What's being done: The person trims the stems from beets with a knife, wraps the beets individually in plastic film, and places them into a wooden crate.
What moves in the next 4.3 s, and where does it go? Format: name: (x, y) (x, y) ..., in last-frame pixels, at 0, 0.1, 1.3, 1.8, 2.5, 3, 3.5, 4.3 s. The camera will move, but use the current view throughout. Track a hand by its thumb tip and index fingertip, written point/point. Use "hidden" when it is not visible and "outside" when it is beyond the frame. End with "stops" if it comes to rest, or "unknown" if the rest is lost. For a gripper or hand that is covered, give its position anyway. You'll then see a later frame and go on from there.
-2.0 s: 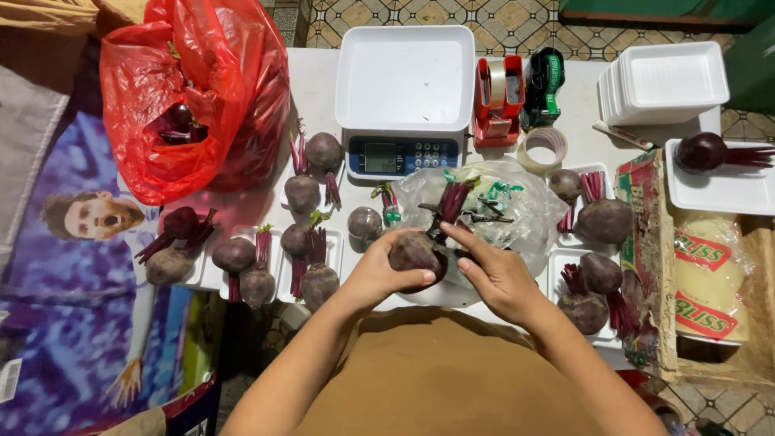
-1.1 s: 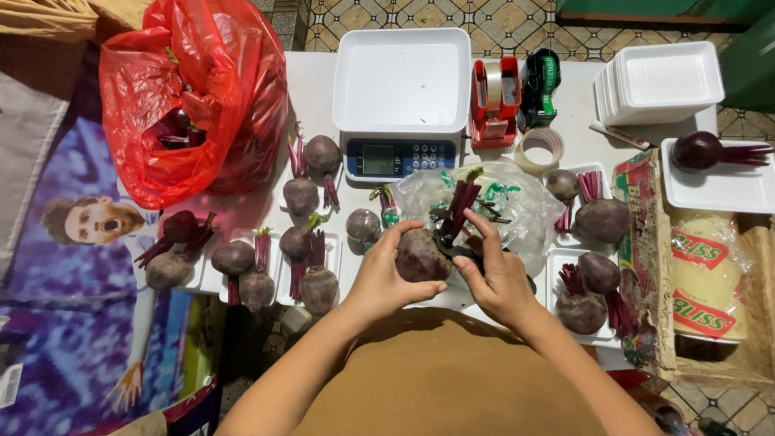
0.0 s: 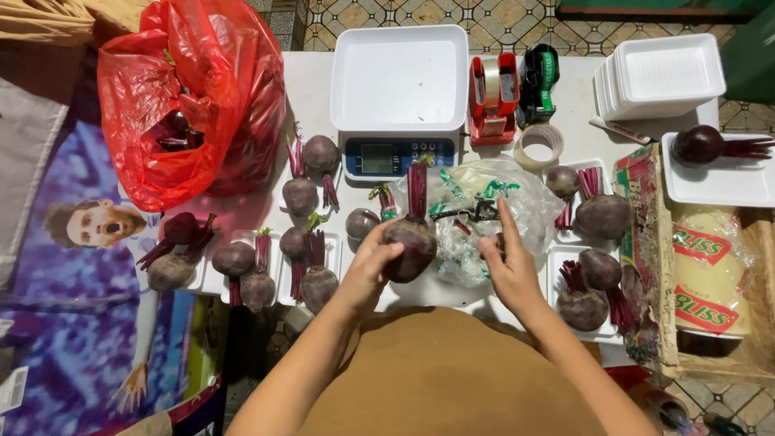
large beet with long stems: (408, 247) (418, 244) (458, 236) (673, 182) outside outside outside outside
small black knife: (499, 242) (485, 245) (497, 267) (697, 218) outside outside outside outside
left hand: (404, 247)/(399, 222) (429, 253)/(408, 216) (457, 273)/(436, 218) (405, 255)/(387, 211) (355, 242)/(344, 215) (356, 239)/(346, 213) (353, 238)/(344, 214) (357, 230)/(350, 210)
right hand: (485, 238)/(497, 198) (459, 253)/(475, 215) (478, 260)/(478, 251) (648, 209)/(672, 183) (749, 177)/outside (773, 191)/outside (768, 222)/(766, 192) outside/(758, 187)

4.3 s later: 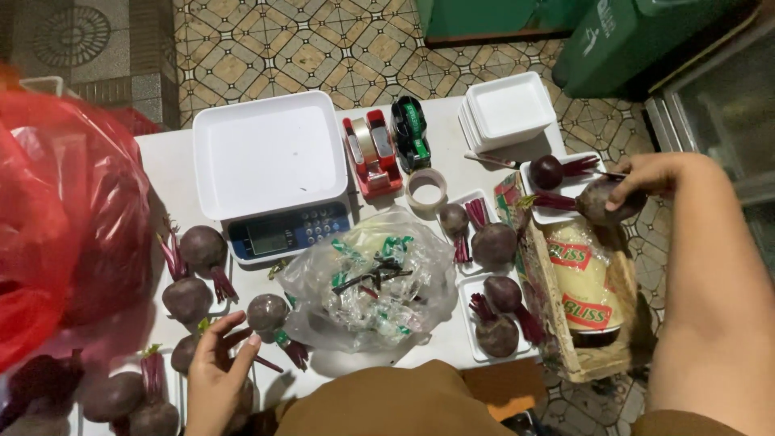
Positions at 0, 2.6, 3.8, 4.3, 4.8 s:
large beet with long stems: (607, 200) (570, 222) stops
small black knife: (614, 177) (635, 334) hidden hidden (587, 292)
left hand: (253, 339)/(242, 316) (224, 310)/(177, 277) (81, 428)/(34, 422) outside (158, 395)/(124, 370)
right hand: (614, 208)/(599, 196) (643, 302)/(635, 267) (554, 275)/(549, 262) unknown

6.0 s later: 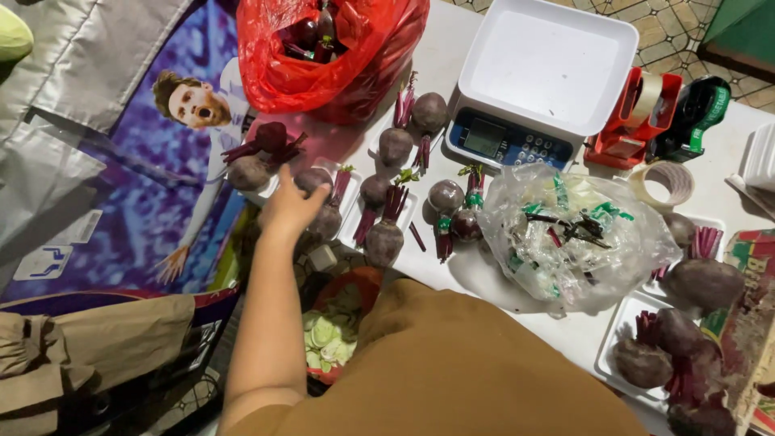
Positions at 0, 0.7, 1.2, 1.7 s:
left hand: (327, 187)/(287, 169) (432, 164)/(417, 128) (394, 180)/(385, 154) (344, 165)/(333, 144)

